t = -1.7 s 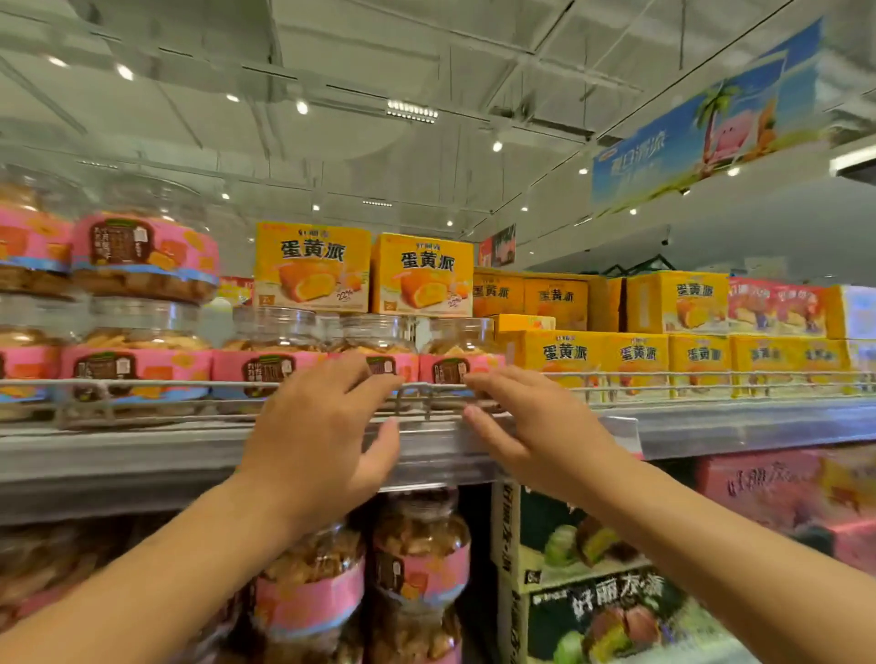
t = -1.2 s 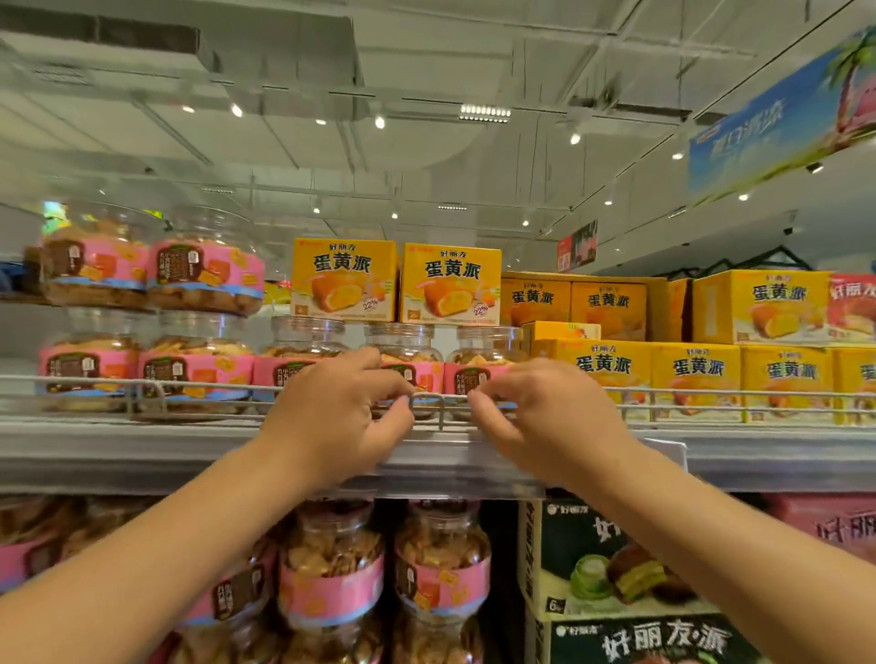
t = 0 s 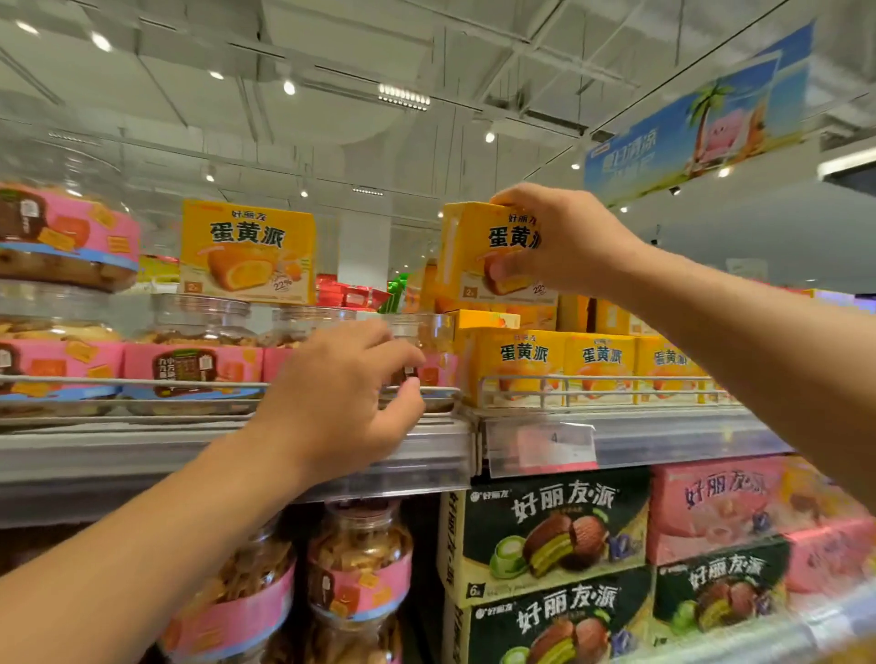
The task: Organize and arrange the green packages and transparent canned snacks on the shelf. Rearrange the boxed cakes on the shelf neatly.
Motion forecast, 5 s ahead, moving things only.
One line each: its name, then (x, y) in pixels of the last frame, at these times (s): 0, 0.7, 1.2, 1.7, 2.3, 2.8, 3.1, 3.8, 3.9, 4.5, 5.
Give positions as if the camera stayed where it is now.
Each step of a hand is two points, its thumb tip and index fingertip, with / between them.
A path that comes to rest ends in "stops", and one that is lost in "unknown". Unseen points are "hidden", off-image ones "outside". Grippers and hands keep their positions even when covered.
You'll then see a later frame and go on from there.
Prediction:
small yellow egg-yolk pie box: (498, 256) (594, 297) stops
small yellow egg-yolk pie box: (248, 253) (248, 253) (248, 253) (248, 253) (252, 253) (472, 234) (522, 274) (514, 289) stops
left hand: (417, 380)/(421, 373) (555, 406)/(525, 391) (578, 404)/(546, 361) (261, 415)/(253, 394) (250, 436)/(259, 396) (477, 426)/(462, 393) (520, 414)/(489, 381) (516, 412)/(492, 379) (515, 411)/(491, 378) (528, 403)/(485, 392) (781, 441)/(731, 401)
right hand: (489, 273)/(489, 208) (578, 304)/(578, 260) (591, 312)/(575, 236) (284, 264)/(277, 189) (220, 277)/(238, 205) (455, 261)/(459, 197) (511, 295)/(506, 229) (501, 309)/(498, 248) (499, 307)/(497, 247) (661, 363)/(653, 313) (801, 413)/(782, 370)

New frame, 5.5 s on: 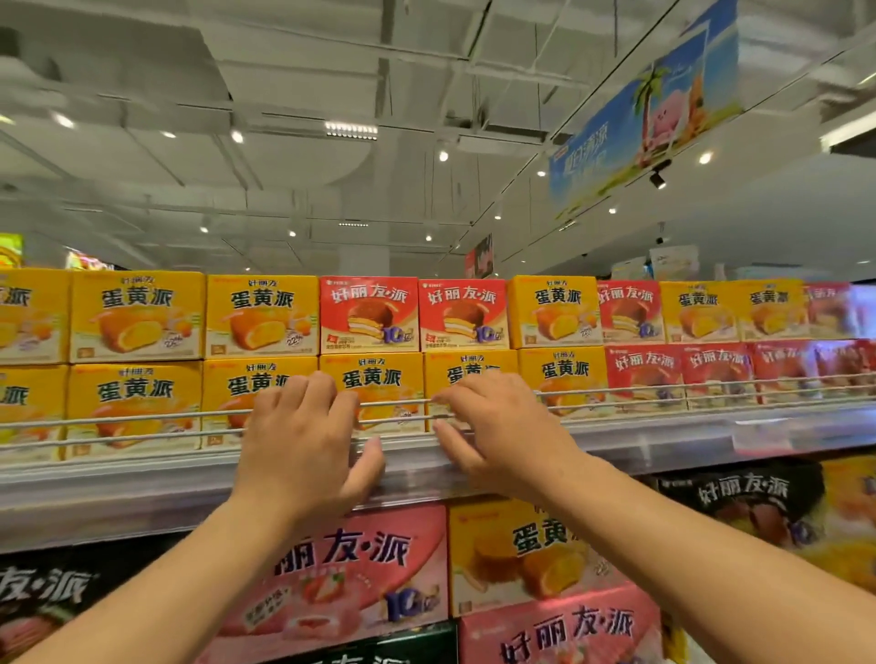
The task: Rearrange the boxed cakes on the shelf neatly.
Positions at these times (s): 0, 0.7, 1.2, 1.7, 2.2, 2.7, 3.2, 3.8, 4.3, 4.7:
small red choco pie box: (463, 314) (462, 306) (539, 330) outside outside (819, 242) (709, 259) (695, 311) stops
small yellow egg-yolk pie box: (699, 312) (699, 312) (699, 312) (699, 312) (709, 307) (692, 327) (643, 374) (651, 385) (627, 390) (622, 404)
left hand: (370, 442)/(335, 432) (368, 440)/(340, 424) (443, 403)/(430, 385) (733, 318)/(726, 275) (705, 329)/(699, 275) (695, 344)/(694, 268) (641, 395)/(650, 304) (650, 399)/(666, 315) (619, 405)/(642, 318) (617, 416)/(636, 327)
right hand: (438, 425)/(437, 401) (450, 325)/(457, 269) (542, 357)/(535, 272) outside outside (819, 244)/(801, 189) (693, 266)/(674, 219) (683, 315)/(666, 294) (638, 291)/(620, 275) (638, 284)/(623, 274)

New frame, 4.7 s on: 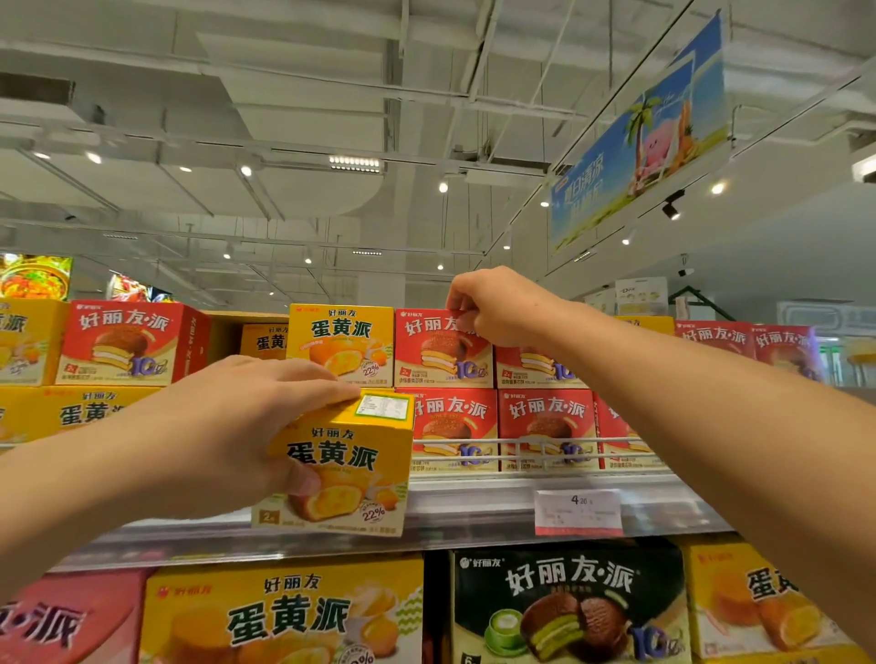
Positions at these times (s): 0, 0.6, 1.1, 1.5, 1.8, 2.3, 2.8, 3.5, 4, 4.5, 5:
small red choco pie box: (126, 344) (126, 344) (126, 344) (126, 344) (126, 344) (126, 344) (126, 344) (126, 344) (130, 344) (91, 327) (41, 387)
small yellow egg-yolk pie box: (335, 464) (415, 479) (437, 475) (127, 499) outside outside outside outside outside outside outside
small yellow egg-yolk pie box: (650, 326) (632, 352) (659, 330) (403, 336) (135, 286) (176, 281) (210, 290) (257, 343) stops
left hand: (322, 480)/(371, 368) (410, 494)/(447, 386) (432, 493)/(466, 376) (122, 520)/(191, 380) outside outside outside outside outside outside outside
right hand: (458, 317)/(448, 305) (612, 363)/(605, 310) (644, 356)/(648, 296) (383, 380)/(381, 288) (109, 321)/(135, 225) (136, 294)/(173, 230) (172, 309)/(187, 249) (211, 358)/(228, 311) (104, 359)/(143, 299) (73, 344)/(97, 276) (4, 409)/(52, 319)

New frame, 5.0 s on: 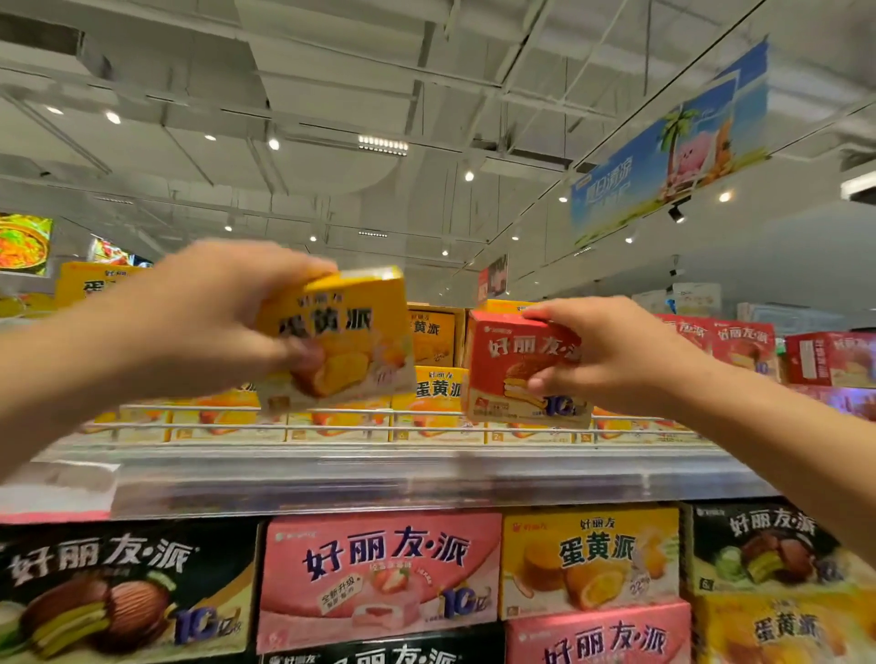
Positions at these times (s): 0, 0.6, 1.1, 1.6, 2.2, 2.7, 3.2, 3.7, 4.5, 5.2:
small red choco pie box: (528, 370) (598, 438) (600, 438) (594, 440) (589, 450) (754, 480) outside outside (801, 354) (802, 362)
small yellow egg-yolk pie box: (338, 342) (451, 254) (458, 272) (454, 293) (454, 332) (454, 332) hidden hidden hidden hidden
left hand: (313, 367)/(352, 293) (436, 255)/(448, 211) (445, 271)/(457, 240) (446, 294)/(446, 273) (463, 318)/(477, 271) (757, 488)/(719, 406) outside (764, 350)/(732, 315) (767, 349)/(724, 322) (801, 353)/(765, 308)
right hand: (524, 385)/(511, 318) (596, 462)/(572, 371) (592, 458)/(569, 369) (592, 462)/(570, 378) (585, 467)/(566, 387) (755, 504)/(736, 419) outside outside/(874, 290) (793, 344)/(774, 334) (818, 359)/(802, 308)

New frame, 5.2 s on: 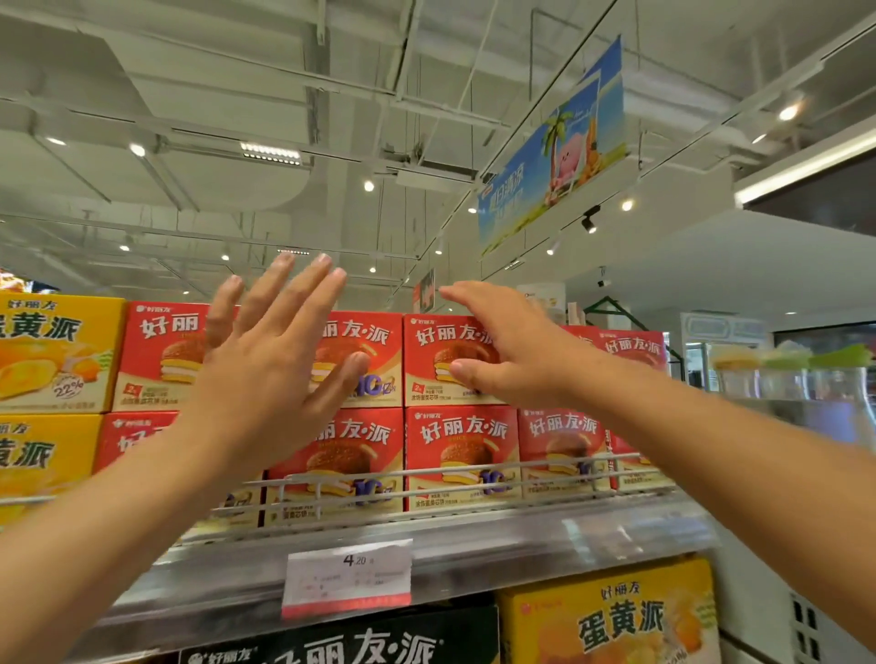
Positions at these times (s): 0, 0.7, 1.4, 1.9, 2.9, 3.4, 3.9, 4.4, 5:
dark green matcha pie box: (349, 641) (349, 641) outside outside hidden outside outside outside hidden
left hand: (368, 355)/(348, 285) (352, 589)/(349, 516) outside/(318, 641) outside unknown
right hand: (446, 363)/(438, 286) (455, 526)/(445, 474) (506, 630)/(495, 561) outside outside outside/(254, 639) outside/(405, 612) outside/(198, 657) outside

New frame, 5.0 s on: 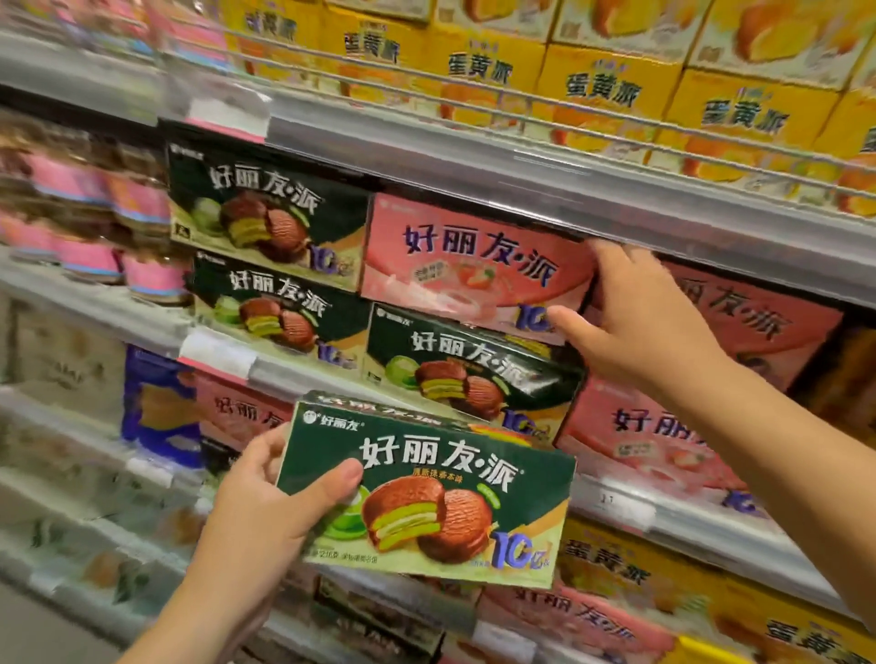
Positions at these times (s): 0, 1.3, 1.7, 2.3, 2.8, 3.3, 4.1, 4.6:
dark green matcha pie box: (424, 491) (494, 518) (557, 533) (576, 530) (512, 488) (447, 300) (477, 287) (495, 285)
pink strawberry pie box: (475, 270) (673, 335) (733, 353) (731, 354) (759, 344) stops
left hand: (356, 483)/(321, 429) (438, 483)/(420, 432) (502, 500)/(462, 439) (520, 504)/(474, 442) (448, 452)/(415, 409) (244, 243)/(251, 188) (281, 214)/(277, 170) (304, 219)/(296, 169)
right hand: (548, 310)/(583, 246) (754, 354)/(775, 313) (826, 372)/(852, 345) (819, 372)/(837, 333) (543, 477)/(534, 369) (495, 326)/(480, 248) (522, 293)/(523, 233) (522, 273)/(539, 230)

